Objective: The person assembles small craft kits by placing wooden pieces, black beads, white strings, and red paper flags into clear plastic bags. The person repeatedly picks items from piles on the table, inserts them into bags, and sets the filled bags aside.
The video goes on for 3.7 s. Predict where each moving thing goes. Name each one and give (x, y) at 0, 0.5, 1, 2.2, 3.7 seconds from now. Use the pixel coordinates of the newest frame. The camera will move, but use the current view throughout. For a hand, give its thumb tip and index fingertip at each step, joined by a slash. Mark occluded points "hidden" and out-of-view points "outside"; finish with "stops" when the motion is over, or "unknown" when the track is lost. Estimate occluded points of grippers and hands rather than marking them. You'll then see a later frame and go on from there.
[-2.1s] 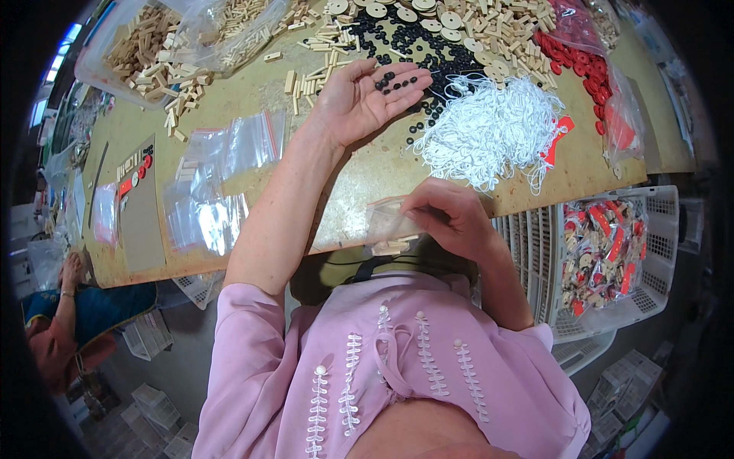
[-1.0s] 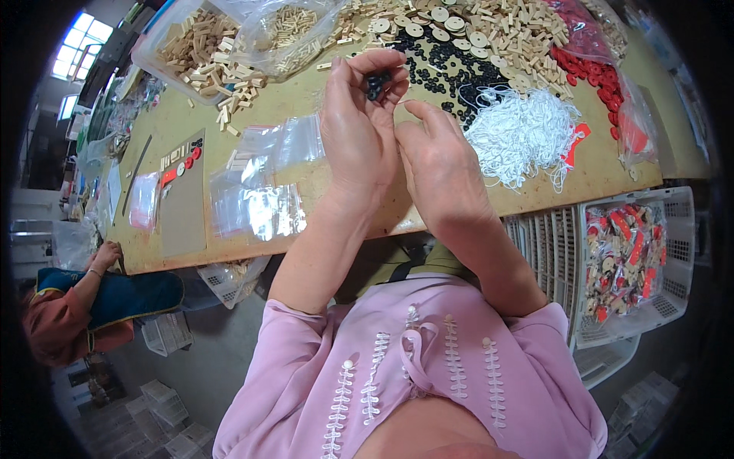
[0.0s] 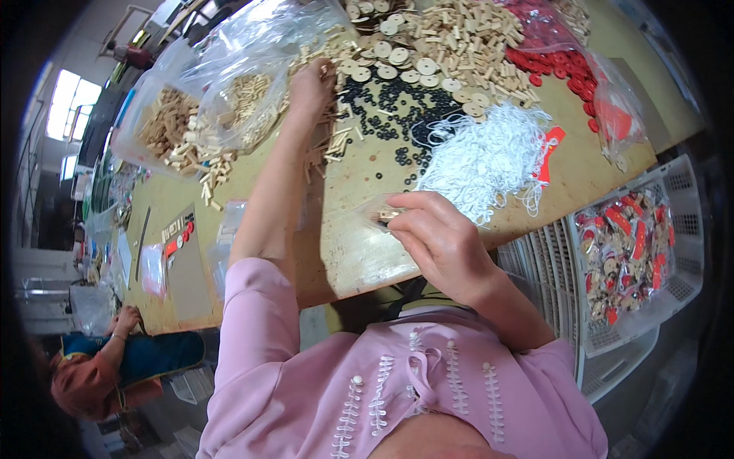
clear zip bag: (383, 215) (401, 181) (452, 214) (456, 213) (400, 205)
round wooden disc: hidden (396, 120) (455, 215) hidden hidden
handful of wooden blocks: hidden hidden hidden (439, 65) (361, 164)
left hand: (330, 74)/(326, 63) (396, 110)/(396, 98) (452, 77)/(452, 60) (418, 46)/(452, 49) (338, 155)/(366, 136)
right hand: (399, 232)/(398, 223) (422, 194)/(425, 185) (474, 240)/(483, 233) (484, 221)/(483, 215) (420, 215)/(416, 206)

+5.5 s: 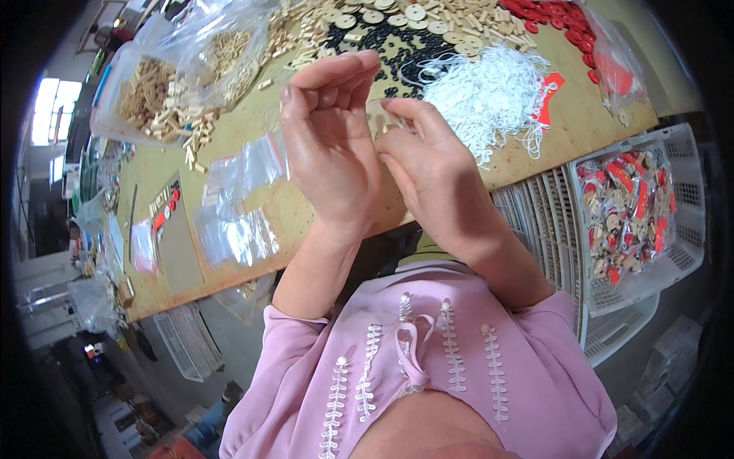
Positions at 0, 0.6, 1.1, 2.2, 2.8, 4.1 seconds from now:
clear zip bag: (381, 124) (449, 135) (467, 115) (424, 107) (407, 119) (412, 109)
small wooden piece: hidden (439, 37) (490, 84) hidden hidden hidden
left hand: (273, 92)/(338, 60) (448, 25)/(435, 17) (479, 77)/(488, 59) (423, 118)/(412, 116) (410, 105)/(403, 104) (414, 103)/(416, 93)
right hand: (396, 154)/(388, 139) (462, 166)/(465, 155) (484, 135)/(488, 124) (509, 13)/(518, 5) (513, 14)/(515, 1) (445, 56)/(434, 53)

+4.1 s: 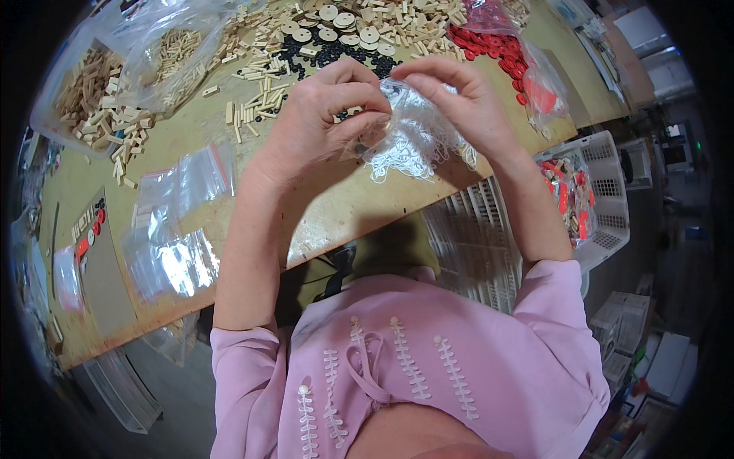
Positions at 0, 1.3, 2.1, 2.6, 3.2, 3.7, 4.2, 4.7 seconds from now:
clear zip bag: (376, 124) (351, 137) (350, 139) (353, 138) (355, 162) (352, 163) (354, 163) (354, 152)
red paper flag: hidden hidden (488, 105) (509, 88) (396, 104) (381, 127) (370, 146) (361, 147)
left hand: (379, 119)/(383, 108) (331, 137)/(328, 131) (337, 137)/(334, 133) (348, 142)/(344, 137) (360, 148)/(361, 137) (357, 139)/(355, 131) (357, 139)/(354, 131) (355, 135)/(351, 125)
right hand: (413, 77)/(401, 74) (513, 114)/(516, 104) (487, 109)/(495, 106) (516, 90)/(517, 85) (401, 107)/(402, 98) (392, 124)/(389, 121) (375, 129)/(371, 130) (361, 128)/(359, 133)

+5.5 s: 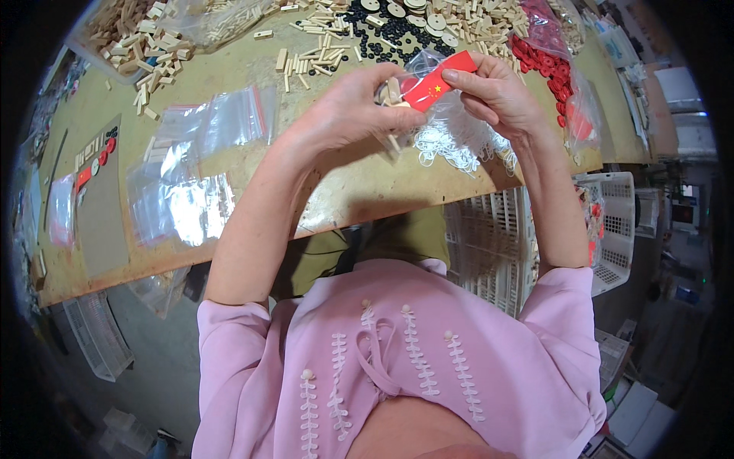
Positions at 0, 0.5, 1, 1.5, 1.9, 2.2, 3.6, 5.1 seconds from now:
clear zip bag: (401, 103) (405, 106) (410, 106) (400, 104) (405, 108) (428, 174) (417, 180) (380, 165)
red paper flag: (439, 81) (430, 93) (423, 103) (407, 110) (414, 108) (442, 169) (419, 175) (374, 170)
white string: hidden hidden hidden hidden hidden hidden (341, 110) (391, 161)
left hand: (423, 120)/(413, 88) (409, 107)/(414, 74) (418, 94)/(419, 81) (417, 91)/(421, 76) (415, 81)/(422, 84) (379, 47)/(388, 48) (340, 103)/(332, 105) (362, 151)/(365, 146)
right hand: (444, 71)/(439, 78) (440, 76)/(431, 83) (418, 96)/(428, 92) (427, 92)/(427, 95) (443, 96)/(438, 88) (474, 172)/(464, 158) (443, 183)/(440, 178) (403, 147)/(399, 134)

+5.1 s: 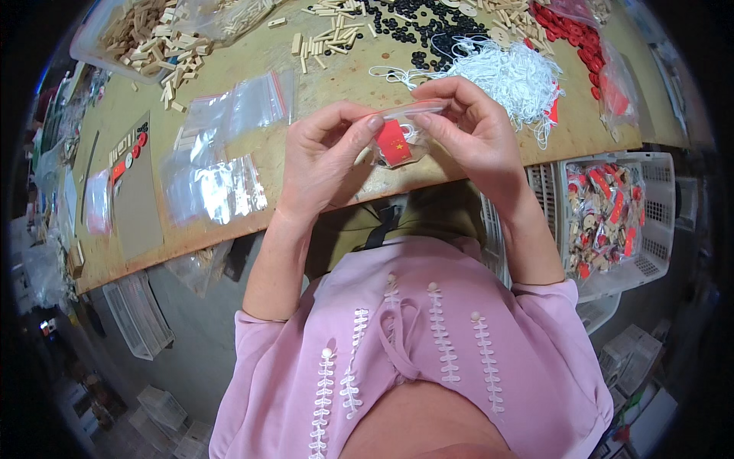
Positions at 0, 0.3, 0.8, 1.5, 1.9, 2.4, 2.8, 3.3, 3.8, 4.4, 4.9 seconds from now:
clear zip bag: (398, 138) (398, 138) (402, 149) (400, 134) (418, 149) (462, 200) (596, 240) hidden hidden hidden hidden
clear zip bag: hidden hidden hidden hidden hidden hidden hidden (252, 107) (259, 106) (292, 119) (306, 141)
left hand: (378, 124)/(382, 120) (372, 123)/(376, 121) (388, 126)/(381, 123) (398, 132)/(405, 105) (394, 139)/(405, 147) (370, 138)/(380, 139) (382, 150)/(385, 149) (253, 105)/(239, 111) (251, 107)/(243, 114) (274, 112)/(266, 110) (309, 120)/(302, 118)
right hand: (420, 118)/(416, 105) (425, 112)/(415, 107) (424, 120)/(413, 115) (444, 164)/(438, 144) (427, 128)/(405, 118) (459, 169)/(449, 162) (626, 226)/(625, 216) (504, 110)/(490, 97) (336, 95)/(325, 109) (311, 104)/(310, 114) (311, 107)/(316, 118)

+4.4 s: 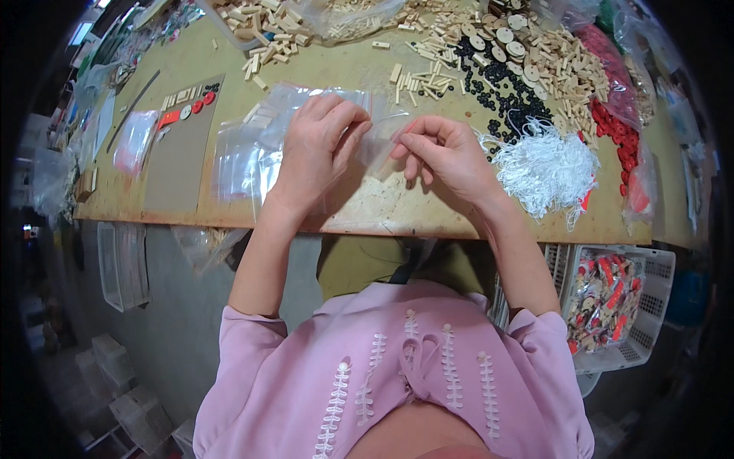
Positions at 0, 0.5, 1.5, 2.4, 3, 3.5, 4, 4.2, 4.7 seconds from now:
clear zip bag: (378, 140) (386, 164) (359, 154) (388, 118) (383, 119) (393, 130) (405, 171) (412, 160) (416, 124)
few wooden blocks: hidden hidden hidden (342, 64) (385, 136) (399, 145) (409, 187) (414, 174) (420, 141)
left hand: (364, 128)/(358, 123) (396, 148)/(389, 143) (328, 160)/(336, 147) (334, 58)/(335, 51) (369, 98)/(366, 71) (391, 122)/(395, 114) (363, 44)/(370, 35) (383, 34)/(383, 28) (389, 26)/(383, 29)
right hand: (400, 134)/(395, 142) (403, 137)/(402, 148) (384, 145)/(372, 135) (402, 111)/(400, 104) (406, 95)/(399, 90) (410, 91)/(403, 89) (392, 137)/(385, 135) (396, 124)/(391, 123) (412, 89)/(409, 88)

